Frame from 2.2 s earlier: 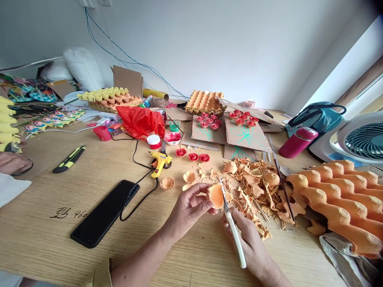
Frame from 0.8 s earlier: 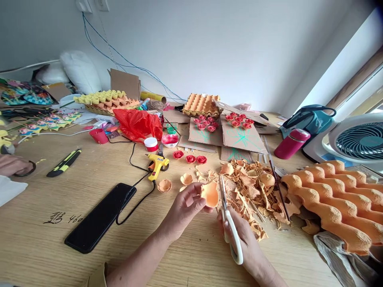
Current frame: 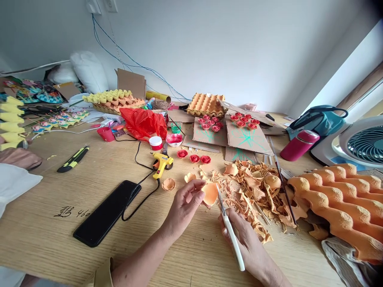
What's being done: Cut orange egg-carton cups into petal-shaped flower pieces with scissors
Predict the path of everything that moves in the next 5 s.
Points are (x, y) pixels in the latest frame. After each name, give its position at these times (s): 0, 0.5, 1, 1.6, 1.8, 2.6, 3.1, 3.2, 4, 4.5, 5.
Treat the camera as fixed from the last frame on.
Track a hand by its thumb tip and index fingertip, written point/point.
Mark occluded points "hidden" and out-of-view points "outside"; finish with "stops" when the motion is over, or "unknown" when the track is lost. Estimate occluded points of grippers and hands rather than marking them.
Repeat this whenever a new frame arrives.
white-handled scissors: (225, 216) (227, 216) (226, 216) (227, 214) (228, 214) (228, 214) (228, 212) (228, 211) (230, 213) (230, 212) (232, 210)
orange egg-carton cup: (210, 194) (215, 200) (213, 200) (215, 197) (217, 203) (217, 201) (217, 199) (218, 198) (219, 200) (219, 196) (217, 195)
left hand: (205, 191)/(208, 185) (215, 200)/(216, 193) (213, 198)/(215, 192) (217, 207)/(214, 191) (221, 214)/(218, 196) (218, 209)/(214, 196) (216, 202)/(213, 196) (219, 207)/(215, 193) (222, 215)/(220, 194) (218, 203)/(220, 187) (210, 197)/(218, 188)
right hand: (221, 226)/(224, 233) (221, 229)/(225, 234) (221, 226)/(224, 234) (222, 224)/(224, 232) (223, 225)/(225, 230) (222, 225)/(223, 231) (224, 224)/(226, 234) (224, 223)/(226, 233) (226, 224)/(225, 232) (228, 225)/(226, 238) (241, 222)/(221, 233)

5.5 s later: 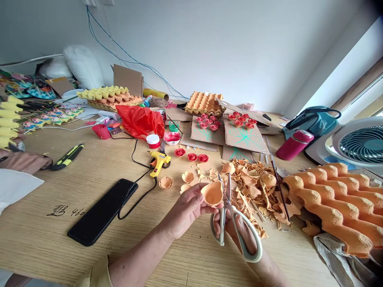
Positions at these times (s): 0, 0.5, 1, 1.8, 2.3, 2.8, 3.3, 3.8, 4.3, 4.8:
white-handled scissors: (228, 205) (229, 206) (224, 210) stops
orange egg-carton cup: (212, 194) (208, 188) (212, 196) (211, 196) (211, 195) (213, 198) (211, 196) (213, 200) (210, 196) (210, 199)
left hand: (204, 195)/(215, 189) (202, 189)/(208, 181) (211, 198)/(213, 189) (212, 201)/(213, 189) (211, 198)/(210, 186) (217, 208)/(214, 194) (210, 196)/(210, 187) (212, 202)/(211, 196) (205, 190)/(209, 189) (206, 192)/(209, 194)
right hand: (237, 214)/(216, 224) (231, 224)/(221, 229) (220, 225)/(220, 229) (219, 224)/(220, 230) (220, 223)/(221, 233) (218, 223)/(219, 227) (219, 223)/(222, 233) (217, 224)/(220, 228) (219, 222)/(222, 233) (219, 222)/(222, 233)

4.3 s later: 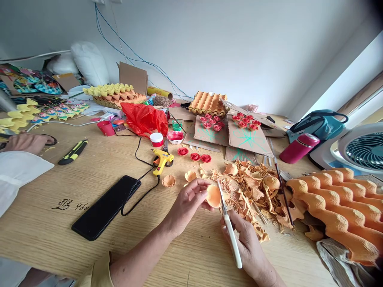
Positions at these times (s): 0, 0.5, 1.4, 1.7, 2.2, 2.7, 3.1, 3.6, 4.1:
white-handled scissors: (225, 212) (225, 212) (250, 202) (237, 196) (209, 184) (236, 187) (235, 158) (250, 152) (241, 188)
orange egg-carton cup: (214, 196) (214, 199) (209, 187) (198, 173) (194, 173) (205, 184) (212, 193) (211, 191) hidden
orange egg-carton cup: (232, 170) (232, 170) (232, 170) (232, 170) (232, 170) (232, 170) (230, 177) (228, 188) (225, 202)
left hand: (210, 190)/(213, 189) (210, 192)/(213, 194) (209, 194)/(205, 192) (197, 181)/(195, 182) (193, 177)/(192, 179) (207, 193)/(203, 194) (212, 201)/(210, 200) (211, 200)/(211, 194) (226, 218)/(221, 187)
right hand: (222, 223)/(224, 233) (221, 223)/(224, 233) (242, 213)/(236, 215) (226, 215)/(225, 214) (192, 197)/(199, 202) (222, 197)/(227, 197) (234, 172)/(237, 167) (240, 164)/(248, 160) (235, 199)/(228, 192)

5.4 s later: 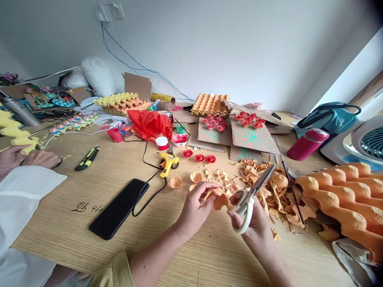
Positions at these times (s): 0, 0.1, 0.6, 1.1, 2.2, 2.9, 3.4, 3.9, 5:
white-handled scissors: (251, 195) (247, 197) (253, 191) (250, 193) (225, 202) (228, 203) stops
orange egg-carton cup: (219, 200) (217, 199) (225, 201) (218, 190) (213, 187) (217, 191) (216, 190) (218, 194) (220, 195)
left hand: (215, 195)/(219, 189) (215, 194)/(218, 189) (232, 221)/(227, 184) (216, 192)/(218, 182) (212, 196)/(210, 172) (218, 204)/(213, 180) (216, 203)/(211, 179) (220, 207)/(216, 183) (217, 207)/(215, 183)
right hand: (229, 211)/(233, 201) (227, 213)/(231, 202) (233, 205)/(237, 198) (231, 208)/(232, 203) (221, 219)/(223, 213) (224, 214)/(225, 215) (223, 215)/(231, 224) (224, 216)/(229, 220) (226, 216)/(230, 223)

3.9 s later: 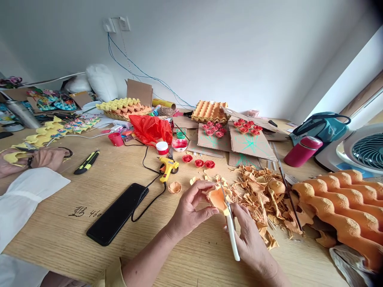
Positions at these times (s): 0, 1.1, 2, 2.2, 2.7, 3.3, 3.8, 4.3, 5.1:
white-handled scissors: (229, 210) (229, 211) (231, 209) (230, 209) (232, 208) (234, 210) (239, 203) (232, 206) (225, 207)
orange egg-carton cup: (218, 199) (219, 200) (222, 202) (222, 200) (223, 197) (225, 201) (221, 194) (215, 191) (213, 188)
left hand: (220, 212)/(216, 188) (217, 212)/(215, 188) (219, 212)/(219, 190) (219, 207)/(220, 187) (218, 203)/(220, 187) (220, 207)/(222, 191) (214, 199)/(217, 187) (207, 191)/(211, 182) (203, 191)/(211, 184)
right hand: (223, 222)/(228, 225) (225, 221)/(230, 228) (226, 221)/(228, 226) (226, 220)/(228, 228) (227, 218)/(226, 228) (227, 220)/(224, 223) (232, 213)/(228, 226) (226, 217)/(225, 225) (222, 219)/(222, 226)

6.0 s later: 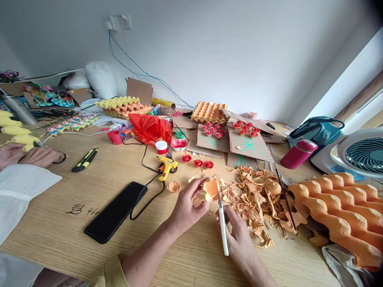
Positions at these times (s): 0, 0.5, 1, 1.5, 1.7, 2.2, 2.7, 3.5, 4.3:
orange egg-carton cup: (211, 189) (213, 194) (212, 193) (213, 201) (213, 202) (212, 196) (215, 198) (212, 195) (214, 199)
left hand: (210, 199)/(210, 179) (208, 205)/(215, 184) (209, 203)/(214, 183) (213, 213)/(217, 188) (214, 215)/(218, 189) (210, 208)/(214, 185) (212, 209)/(214, 189) (209, 199)/(214, 186) (216, 209)/(216, 189)

